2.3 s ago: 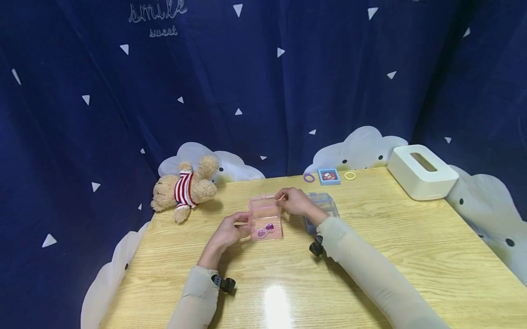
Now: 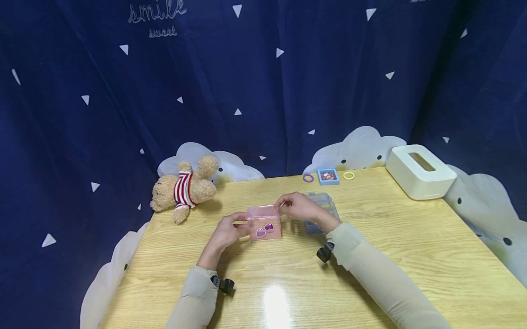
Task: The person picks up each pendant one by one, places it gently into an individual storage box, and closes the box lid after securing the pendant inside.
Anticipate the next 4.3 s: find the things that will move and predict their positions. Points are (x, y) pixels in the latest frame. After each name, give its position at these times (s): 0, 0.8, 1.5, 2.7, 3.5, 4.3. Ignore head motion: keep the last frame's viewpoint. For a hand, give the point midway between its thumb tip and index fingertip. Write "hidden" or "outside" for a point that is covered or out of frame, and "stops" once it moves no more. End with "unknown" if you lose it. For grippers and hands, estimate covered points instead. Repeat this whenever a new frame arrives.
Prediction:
left hand: (253, 223) (252, 219) (252, 220) (274, 210) (308, 216) (312, 218)
right hand: (279, 210) (280, 215) (281, 213) (319, 192) (329, 191) (332, 195)

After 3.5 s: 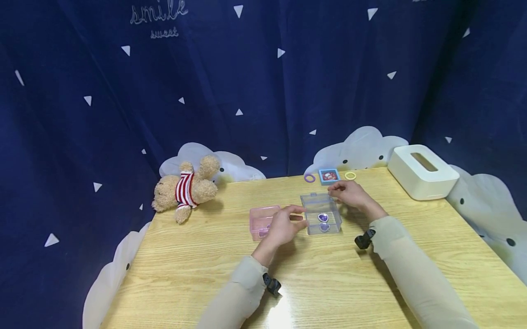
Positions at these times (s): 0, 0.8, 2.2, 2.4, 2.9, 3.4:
right hand: (331, 191) (333, 195) (338, 192) (338, 194) (338, 203) (339, 206)

